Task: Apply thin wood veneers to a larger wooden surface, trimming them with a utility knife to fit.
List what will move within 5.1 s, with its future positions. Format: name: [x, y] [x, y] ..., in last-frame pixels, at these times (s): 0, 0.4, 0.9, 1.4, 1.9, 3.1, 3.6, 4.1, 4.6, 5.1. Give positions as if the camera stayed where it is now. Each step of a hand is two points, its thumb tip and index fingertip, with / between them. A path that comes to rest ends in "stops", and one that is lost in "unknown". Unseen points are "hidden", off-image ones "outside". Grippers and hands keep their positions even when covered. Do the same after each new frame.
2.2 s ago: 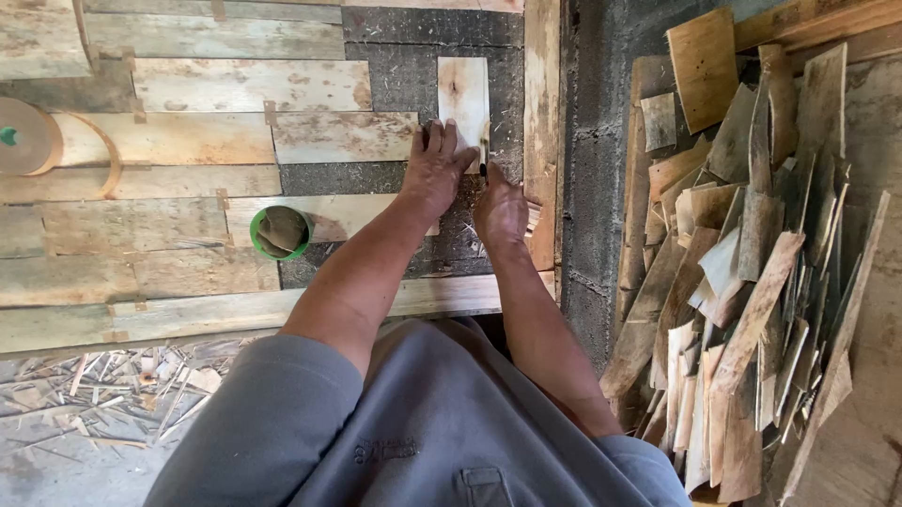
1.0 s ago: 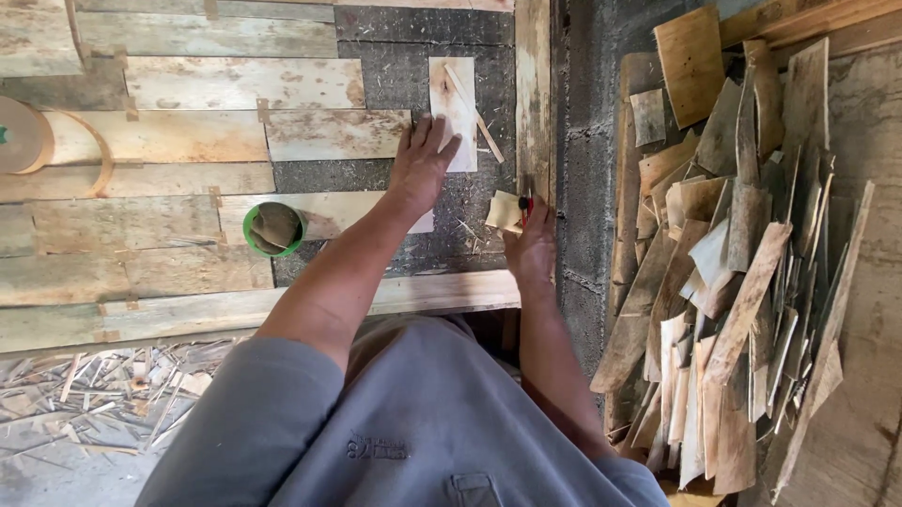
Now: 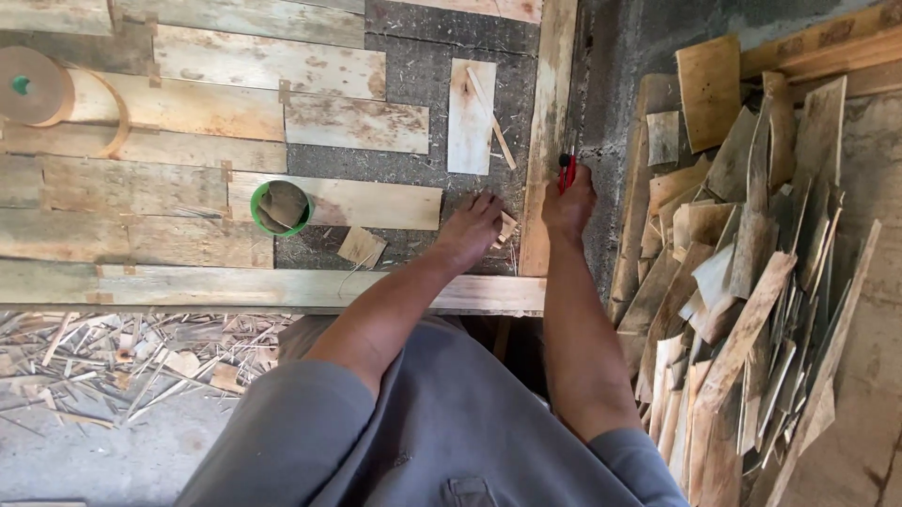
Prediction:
red utility knife: [567, 169] [543, 151] [552, 149] [561, 158] [565, 170] [324, 261] [368, 174] stops
thin veneer offcut strip: [490, 118] [490, 118] [541, 103] [543, 119] [570, 117] hidden hidden hidden hidden hidden
bunch of small veneer scraps: [505, 228] [500, 237] [413, 249] [375, 256] [345, 281] [168, 341] hidden hidden hidden hidden
small square veneer scrap: [362, 248] [362, 248] [362, 248] [359, 252] [343, 285] [170, 342] hidden hidden hidden hidden
left hand: [485, 232]/[493, 216] [487, 230]/[493, 222] [411, 258]/[405, 252] [372, 272]/[365, 262] [342, 295]/[339, 289] [171, 343]/[176, 344] [156, 335]/[125, 354] [271, 333]/[250, 299] [315, 335]/[295, 291] [360, 298]/[341, 256]
right hand: [555, 182]/[572, 163] [531, 165]/[541, 147] [534, 161]/[543, 155] [544, 175]/[552, 160] [545, 173]/[563, 152] [317, 248]/[316, 248] [374, 168]/[384, 157] [298, 297]/[280, 273] [457, 271]/[480, 242] [461, 274]/[494, 258]

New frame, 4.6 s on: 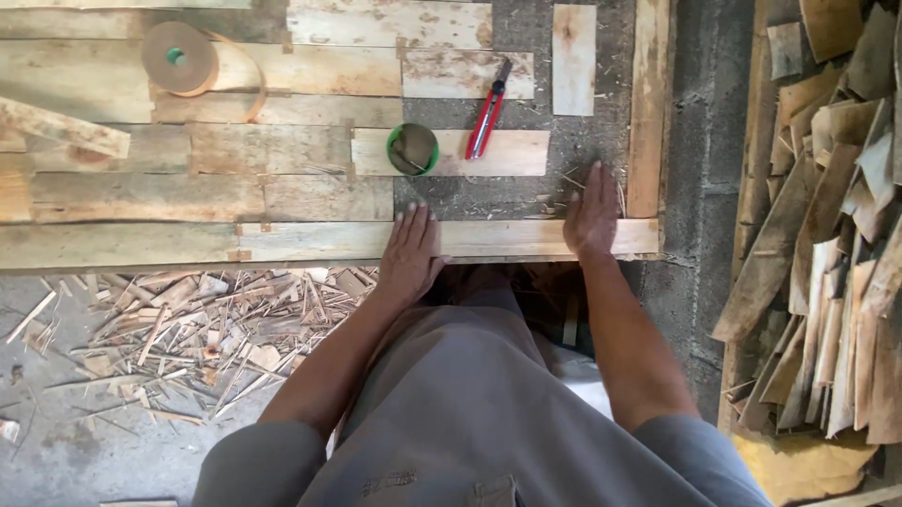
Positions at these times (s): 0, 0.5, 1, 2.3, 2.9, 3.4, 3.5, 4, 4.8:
left hand: [451, 259]/[433, 216] [487, 225]/[471, 182] [490, 233]/[481, 190] [527, 441]/[537, 420] outside/[567, 506] outside outside/[538, 506] [496, 493]/[521, 457] [443, 272]/[449, 260]
right hand: [576, 195]/[599, 163] [577, 200]/[611, 180] [546, 194]/[564, 160] [505, 208]/[511, 179] [504, 205]/[495, 185] [559, 200]/[553, 190] [540, 201]/[535, 194] [552, 225]/[537, 207] [487, 220]/[485, 212]

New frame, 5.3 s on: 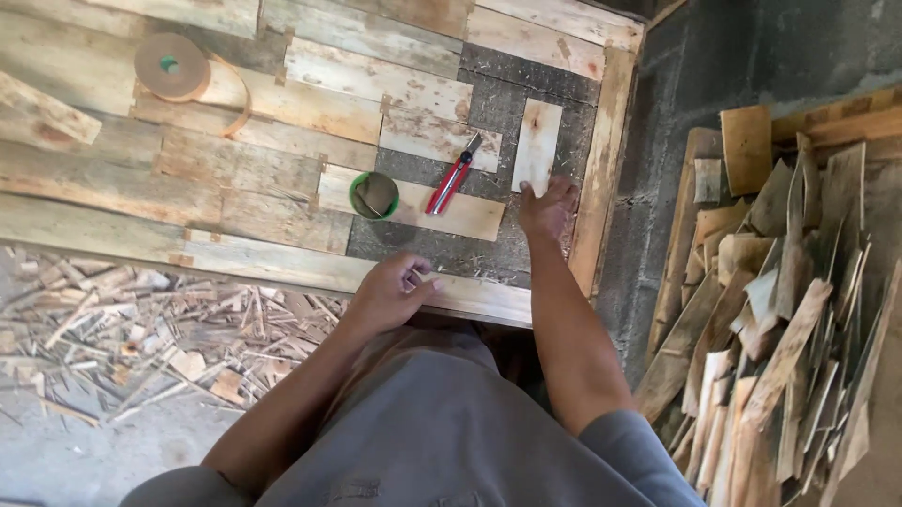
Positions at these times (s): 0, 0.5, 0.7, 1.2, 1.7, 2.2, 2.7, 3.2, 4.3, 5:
pale rectangular veneer piece: [536, 146] [545, 137] [574, 140] [557, 144] [551, 147] [557, 144] stops
left hand: [438, 285]/[427, 272] [487, 241]/[478, 214] [495, 210]/[495, 179] [500, 175]/[497, 158] [505, 180]/[498, 156] [502, 180]/[498, 155] [504, 176]/[497, 156] [506, 183]/[502, 152] [528, 194]/[531, 160] [530, 198]/[532, 159]
right hand: [524, 186]/[555, 182] [546, 171]/[554, 171] [596, 157]/[607, 154] [579, 142]/[586, 140] [593, 158]/[601, 144] [582, 172]/[592, 161] [564, 178]/[585, 160] [560, 176]/[582, 160] [587, 153]/[588, 151] [589, 152]/[589, 153]

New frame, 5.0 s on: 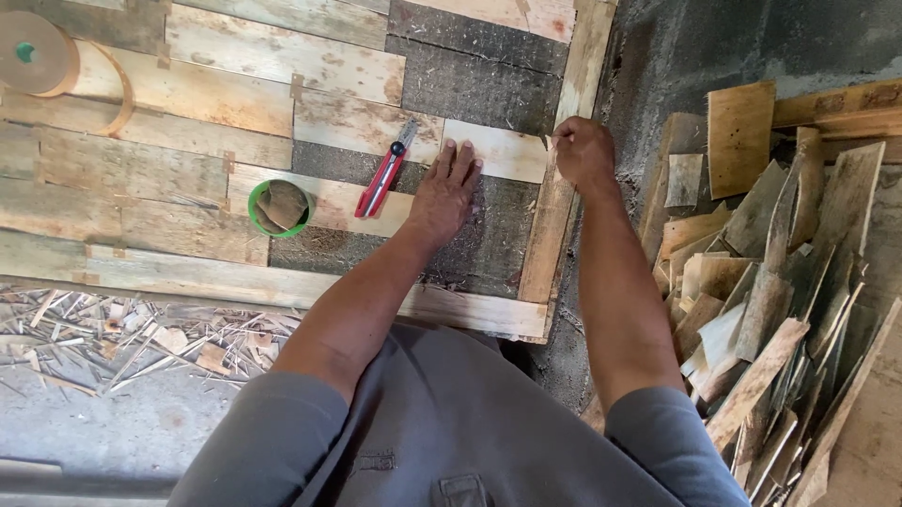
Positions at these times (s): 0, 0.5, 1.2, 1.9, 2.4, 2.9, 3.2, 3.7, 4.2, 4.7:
left hand: [477, 207]/[479, 158] [476, 209]/[478, 158] [476, 210]/[478, 157] [474, 208]/[477, 156] [470, 202]/[475, 157] [483, 187]/[478, 161] [502, 176]/[509, 155] [509, 160]/[531, 133] [505, 159]/[534, 132] [516, 160]/[534, 134]
right hand: [558, 139]/[558, 140] [550, 139]/[552, 136] [567, 148]/[560, 134] [525, 167]/[551, 138] [519, 165]/[555, 138] [518, 165]/[548, 137] [521, 161]/[542, 134] [525, 177]/[545, 143] [539, 182]/[538, 155] [544, 176]/[547, 151]

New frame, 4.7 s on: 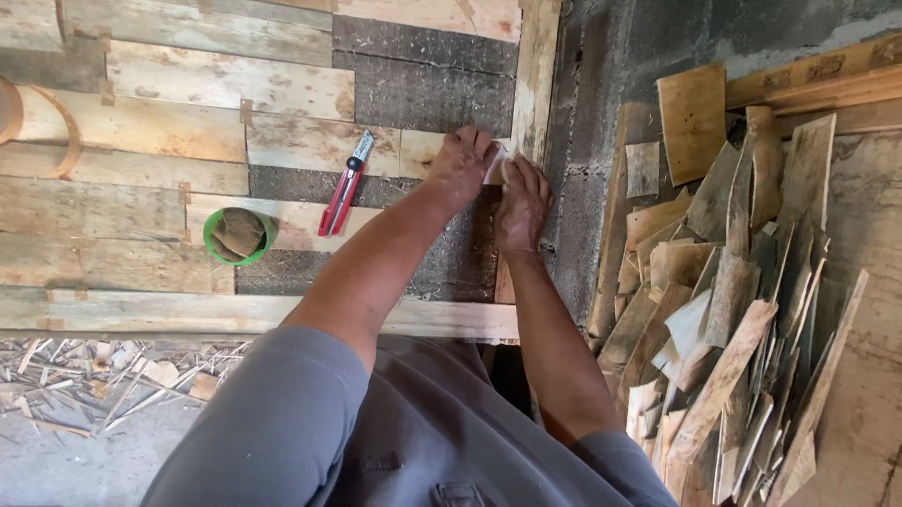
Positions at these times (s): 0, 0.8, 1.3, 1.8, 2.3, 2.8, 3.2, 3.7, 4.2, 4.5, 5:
red utility knife: [345, 184] [345, 184] [345, 184] [345, 184] [345, 184] [345, 184] [345, 184] [335, 188] [344, 171] [388, 214] [526, 197]
left hand: [479, 173]/[494, 145] [460, 183]/[489, 148] [472, 180]/[488, 149] [460, 183]/[489, 149] [465, 181]/[494, 145] [453, 190]/[495, 147] [461, 183]/[493, 152] [458, 187]/[487, 146] [467, 181]/[490, 153] [455, 177]/[491, 149] [472, 162]/[499, 153]
right hand: [507, 187]/[507, 161] [513, 147]/[508, 143] [515, 143]/[514, 145] [510, 146]/[514, 147] [513, 149]/[505, 143] [523, 144]/[523, 132] [440, 249]/[438, 232] [318, 210]/[323, 175] [336, 185]/[335, 168] [399, 255]/[406, 223] [523, 222]/[536, 180]

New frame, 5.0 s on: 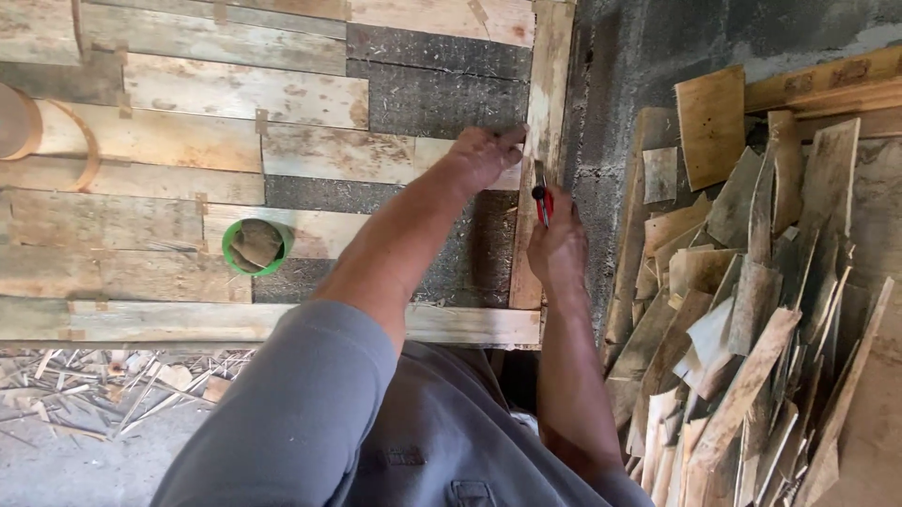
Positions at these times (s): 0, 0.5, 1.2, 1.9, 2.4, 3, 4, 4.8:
red utility knife: [543, 200] [535, 173] [529, 175] [527, 182] [525, 193] [523, 208] [551, 205] [551, 182]
right hand: [540, 226]/[553, 184] [547, 196]/[545, 165] [540, 198]/[537, 163] [539, 213]/[532, 176] [536, 228]/[535, 188] [539, 239]/[536, 200] [561, 224]/[559, 195] [561, 196]/[556, 168]

